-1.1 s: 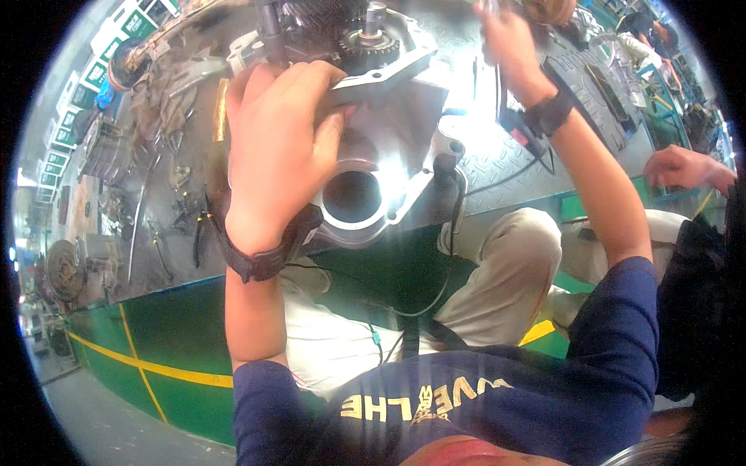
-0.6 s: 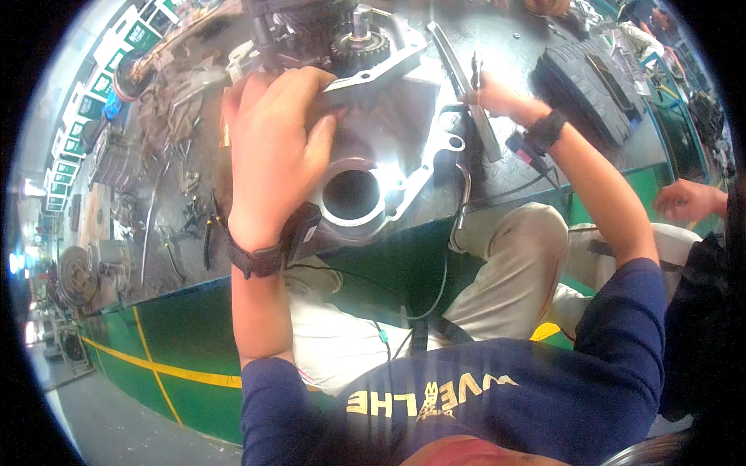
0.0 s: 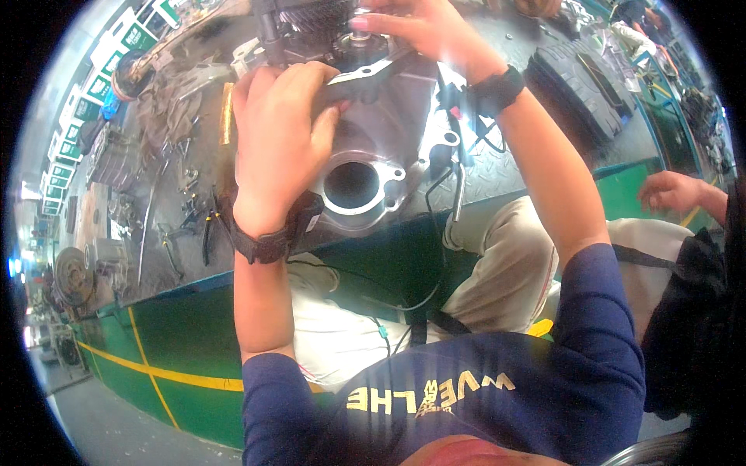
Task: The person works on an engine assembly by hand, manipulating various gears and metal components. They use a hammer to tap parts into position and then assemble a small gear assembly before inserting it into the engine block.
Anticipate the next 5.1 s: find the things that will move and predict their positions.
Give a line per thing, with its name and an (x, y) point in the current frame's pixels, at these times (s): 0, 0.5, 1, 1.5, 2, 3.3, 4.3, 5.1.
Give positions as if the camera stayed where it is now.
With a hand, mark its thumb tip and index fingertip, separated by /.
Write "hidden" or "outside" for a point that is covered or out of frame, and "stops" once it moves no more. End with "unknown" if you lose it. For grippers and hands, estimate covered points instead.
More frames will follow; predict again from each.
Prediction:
small steel gear on a short shaft: (360, 45) (359, 42) (359, 42) (370, 23) (360, 31) (364, 29) (356, 40) (368, 23)
left hand: (335, 104)/(332, 77) (332, 104)/(328, 76) (332, 105)/(326, 77) (335, 108)/(335, 75) (322, 117)/(322, 83) (341, 100)/(337, 74) (338, 102)/(331, 75) (320, 122)/(318, 91)
right hand: (358, 23)/(356, 20) (367, 18)/(378, 24) (359, 21)/(384, 22) (364, 6)/(401, 12) (347, 22)/(371, 29) (367, 48)/(389, 28) (364, 44)/(389, 28) (375, 51)/(389, 40)

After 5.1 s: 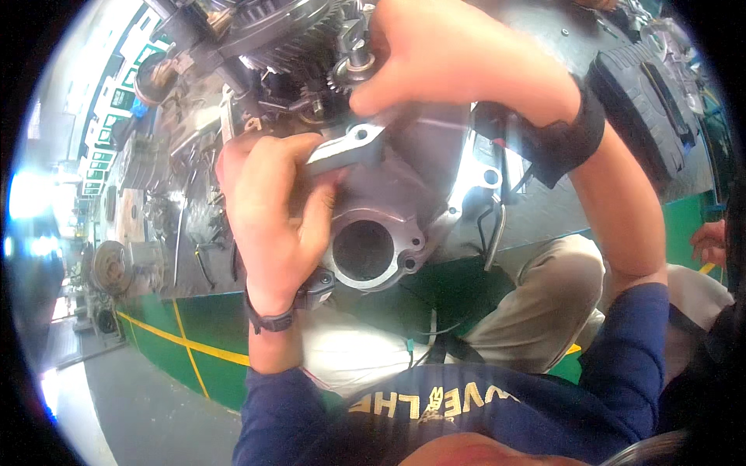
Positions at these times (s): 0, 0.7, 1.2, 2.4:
small steel gear on a short shaft: (359, 68) (349, 84) (351, 82) (340, 123)
left hand: (327, 175)/(318, 146) (332, 182)/(322, 151) (334, 176)/(321, 152) (333, 224)/(307, 193)
right hand: (376, 100)/(400, 71) (359, 101)/(403, 74) (361, 94)/(407, 74) (406, 265)/(458, 185)

